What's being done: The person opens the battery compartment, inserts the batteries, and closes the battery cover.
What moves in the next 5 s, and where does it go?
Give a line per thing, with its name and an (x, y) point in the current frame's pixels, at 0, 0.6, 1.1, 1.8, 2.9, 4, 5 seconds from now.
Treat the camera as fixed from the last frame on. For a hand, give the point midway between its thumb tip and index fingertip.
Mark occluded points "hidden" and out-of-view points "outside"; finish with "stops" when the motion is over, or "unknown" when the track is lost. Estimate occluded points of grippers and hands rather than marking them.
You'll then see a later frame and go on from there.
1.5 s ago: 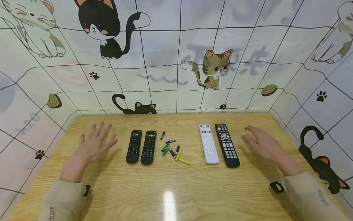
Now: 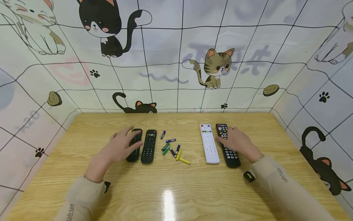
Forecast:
long black remote control: (228, 146) (229, 146) (226, 140) (214, 137) (197, 140) (192, 138) (194, 138)
left hand: (143, 136) (148, 140) (155, 142) (171, 152) (193, 154) (190, 151) (194, 150)
right hand: (226, 134) (226, 137) (227, 125) (217, 121) (201, 125) (199, 122) (204, 119)

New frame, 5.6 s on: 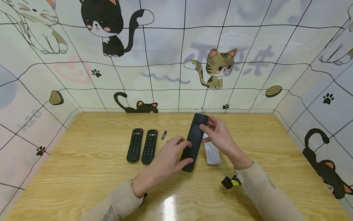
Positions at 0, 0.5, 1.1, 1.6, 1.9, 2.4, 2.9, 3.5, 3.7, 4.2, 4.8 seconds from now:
long black remote control: (195, 141) (195, 141) (197, 143) (200, 141) (201, 140) (202, 140) (204, 139) stops
black battery cover: (190, 157) (190, 155) (190, 157) (178, 163) (172, 167) (168, 175) (167, 176) (166, 178) stops
left hand: (195, 153) (193, 152) (192, 152) (182, 158) (177, 162) (173, 168) (172, 169) (187, 161) (189, 162) (192, 166) (191, 162)
right hand: (203, 122) (204, 122) (204, 123) (208, 121) (211, 120) (211, 120) (213, 120) stops

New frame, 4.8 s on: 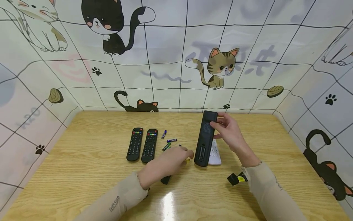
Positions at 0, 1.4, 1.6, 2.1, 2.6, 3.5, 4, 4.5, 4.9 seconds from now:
long black remote control: (206, 139) (200, 140) (199, 140) (197, 139) (196, 139) (194, 139) (192, 138) (191, 140) (190, 141)
yellow battery: (188, 160) (194, 153) (194, 154) (193, 155) (192, 154) (190, 155) (187, 155) stops
left hand: (191, 162) (199, 153) (199, 151) (198, 152) (196, 149) (194, 143) (192, 143) stops
right hand: (214, 119) (208, 119) (206, 119) (206, 118) (204, 118) (203, 118) (201, 118) stops

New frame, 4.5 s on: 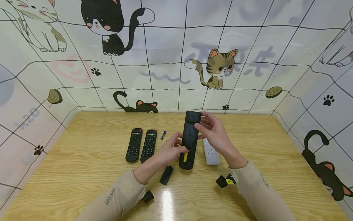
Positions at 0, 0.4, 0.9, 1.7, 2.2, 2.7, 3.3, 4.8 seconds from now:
long black remote control: (190, 140) (189, 141) (192, 139) (199, 137) stops
yellow battery: (185, 157) (185, 158) (188, 155) (195, 151) stops
yellow battery: hidden hidden hidden (180, 153) (180, 153) (180, 155) (180, 152) (188, 153)
left hand: (190, 144) (190, 145) (191, 142) (184, 154) (185, 157) (185, 158) (184, 154) (190, 152)
right hand: (198, 120) (197, 120) (201, 118) (208, 117) stops

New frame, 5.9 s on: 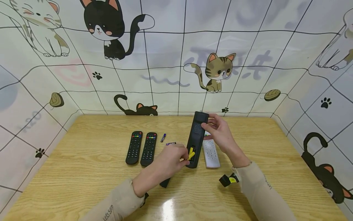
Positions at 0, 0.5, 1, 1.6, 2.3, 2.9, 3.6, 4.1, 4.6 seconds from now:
left hand: (191, 163) (192, 164) (193, 163) (194, 152) (194, 149) (194, 148) (193, 147) (190, 150) (179, 167)

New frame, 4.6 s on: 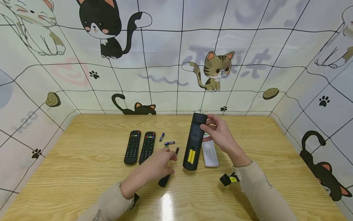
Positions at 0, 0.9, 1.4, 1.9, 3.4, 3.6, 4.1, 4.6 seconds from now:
black battery cover: (164, 180) (165, 178) (167, 175) (172, 171) (188, 159) stops
left hand: (177, 167) (171, 175) (174, 172) (178, 167) (192, 156) stops

